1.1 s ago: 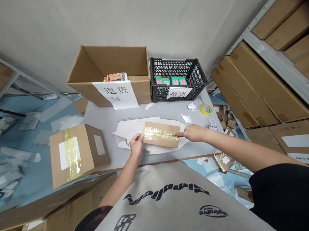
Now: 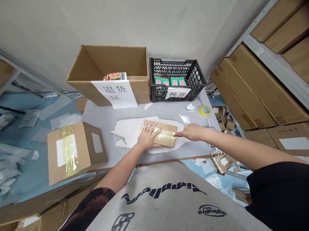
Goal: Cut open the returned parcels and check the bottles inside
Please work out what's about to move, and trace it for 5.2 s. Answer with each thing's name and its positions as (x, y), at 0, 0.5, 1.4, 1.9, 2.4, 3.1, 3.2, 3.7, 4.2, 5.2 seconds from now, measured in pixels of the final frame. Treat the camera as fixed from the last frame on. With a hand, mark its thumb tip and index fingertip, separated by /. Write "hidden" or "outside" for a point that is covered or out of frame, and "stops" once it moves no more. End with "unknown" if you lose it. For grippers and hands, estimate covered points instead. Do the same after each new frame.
small taped cardboard parcel: (159, 134) (158, 131) (155, 130) (150, 131) (151, 130) (153, 130) (153, 130) (153, 134) (154, 134) (159, 132)
red and black utility knife: (179, 135) (194, 131) (181, 130) (175, 130) (176, 131) (178, 135) stops
left hand: (160, 146)/(162, 129) (160, 144)/(163, 131) (147, 133)/(150, 133) (141, 134)/(143, 133) (151, 137)/(152, 134) (158, 146)/(154, 139) (159, 147)/(157, 145) (156, 155)/(159, 145) (155, 155)/(150, 141) (149, 118)/(158, 114)
right hand: (185, 134)/(175, 135) (199, 132)/(190, 129) unknown

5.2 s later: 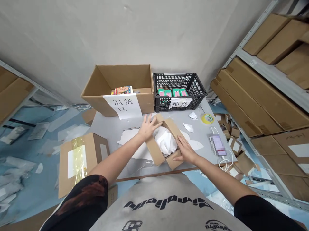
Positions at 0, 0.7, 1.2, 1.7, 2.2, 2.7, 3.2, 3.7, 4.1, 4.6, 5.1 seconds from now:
small taped cardboard parcel: (165, 141) (165, 141) (165, 139) (165, 139) (162, 144) (162, 142) (161, 140) (158, 148) (161, 137) (161, 148) (164, 143)
red and black utility knife: (185, 143) (185, 143) (185, 143) (185, 143) (185, 143) (185, 143) (185, 143) (185, 143) (185, 143) (185, 143) (199, 142)
left hand: (155, 128)/(163, 124) (151, 133)/(152, 126) (147, 131)/(148, 129) (152, 128)/(147, 119) (148, 141)/(143, 130) (144, 141)/(146, 134) (149, 137)/(148, 134) (145, 161)/(146, 145) (150, 151)/(148, 138) (142, 148)/(141, 140) (172, 158)/(173, 134)
right hand: (174, 160)/(175, 139) (182, 151)/(175, 131) (186, 134)/(186, 131) (186, 128)/(180, 129) (182, 136)/(179, 134) (177, 146)/(177, 140) (179, 143)/(179, 135) (173, 158)/(175, 146) (175, 152)/(178, 138) (180, 154)/(179, 147) (187, 148)/(188, 145)

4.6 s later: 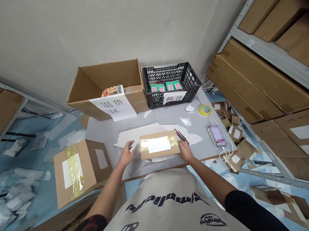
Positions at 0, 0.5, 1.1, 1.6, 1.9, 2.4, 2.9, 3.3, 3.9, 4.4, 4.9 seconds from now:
red and black utility knife: (182, 137) (198, 136) (213, 131) (206, 136) (204, 139) (194, 139) (185, 145) (185, 153) (191, 153) (195, 155) (202, 155)
left hand: (138, 149)/(136, 141) (170, 156)/(169, 131) (170, 154)/(169, 131) (171, 154)/(169, 131) (171, 155)/(169, 131) (170, 154)/(170, 131) (170, 153)/(170, 131) (170, 153)/(170, 131) stops
right hand: (178, 149)/(177, 142) (185, 142)/(186, 140) (185, 138)/(181, 137) (184, 137)/(181, 136) (184, 137)/(180, 137) (184, 137)/(181, 138) (185, 141)/(182, 141) (185, 142)/(183, 143) (186, 144)/(184, 145) (186, 145)/(184, 146) (190, 149)/(188, 148)

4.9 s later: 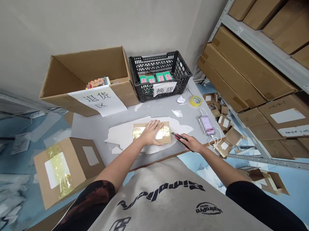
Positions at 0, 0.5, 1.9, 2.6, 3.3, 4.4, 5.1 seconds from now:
small taped cardboard parcel: (152, 133) (152, 134) (152, 133) (151, 134) (152, 132) (150, 133) (141, 138)
red and black utility knife: (182, 141) (182, 141) (177, 136) (187, 127) (178, 133) (165, 129) (164, 129)
left hand: (161, 146)/(163, 124) (162, 147)/(163, 125) (162, 146)/(163, 124) (164, 144)/(162, 122) (165, 143)/(163, 123) (142, 124)/(136, 116) (158, 141)/(152, 119)
right hand: (181, 139)/(179, 139) (182, 144)/(180, 137) (179, 139)/(177, 133) (188, 127)/(189, 121) (178, 136)/(175, 129) (161, 133)/(166, 132) (158, 131)/(163, 130)

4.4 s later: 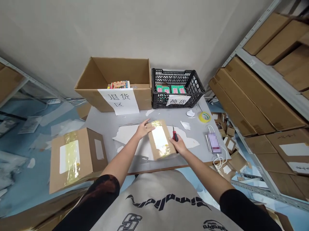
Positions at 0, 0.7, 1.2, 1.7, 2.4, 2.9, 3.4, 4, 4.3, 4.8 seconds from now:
small taped cardboard parcel: (160, 139) (151, 142) (153, 140) (153, 141) (153, 139) (152, 137) (153, 135) (157, 138) (155, 139) (154, 140)
red and black utility knife: (175, 138) (174, 138) (182, 142) (181, 141) (184, 138) (190, 138) (189, 145) (178, 137) (153, 133) (148, 134)
left hand: (155, 129)/(149, 120) (166, 149)/(164, 127) (164, 152)/(167, 130) (164, 152)/(168, 130) (163, 152)/(166, 130) (163, 148)/(164, 127) (163, 148)/(163, 130) (144, 140)/(141, 134) (144, 140)/(139, 136) (142, 141)/(139, 140)
right hand: (171, 141)/(175, 141) (169, 139)/(172, 139) (177, 137)/(178, 141) (177, 137)/(177, 141) (177, 139)/(178, 141) (185, 135)/(185, 139) (181, 141)/(181, 145) (173, 136)/(174, 135) (154, 135)/(155, 134) (150, 136)/(152, 134)

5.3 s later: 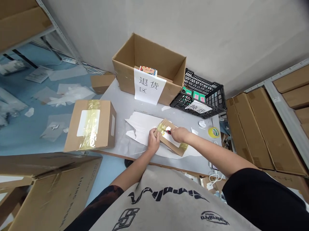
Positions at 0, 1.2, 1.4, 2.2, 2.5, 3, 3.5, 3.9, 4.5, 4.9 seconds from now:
small taped cardboard parcel: (172, 137) (177, 140) (177, 139) (178, 140) (178, 140) (176, 141) (176, 140) (176, 142) (178, 140) (178, 139)
red and black utility knife: (169, 132) (183, 143) (189, 147) (198, 151) (202, 147) (194, 140) (190, 140) (196, 142) (196, 149) (195, 149)
left hand: (158, 133)/(157, 130) (174, 136)/(178, 131) (176, 135)/(180, 129) (177, 151)/(180, 140) (174, 151)/(180, 139) (172, 149)/(179, 140) (174, 148)/(177, 147) (173, 156)/(172, 150) (169, 137)/(172, 128) (170, 135)/(172, 127)
right hand: (174, 135)/(173, 133) (186, 151)/(183, 146) (195, 156)/(190, 152) (199, 155)/(199, 153) (198, 148)/(198, 146) (188, 145)/(192, 138) (187, 148)/(192, 135) (195, 136)/(194, 137) (196, 148)/(196, 148) unknown

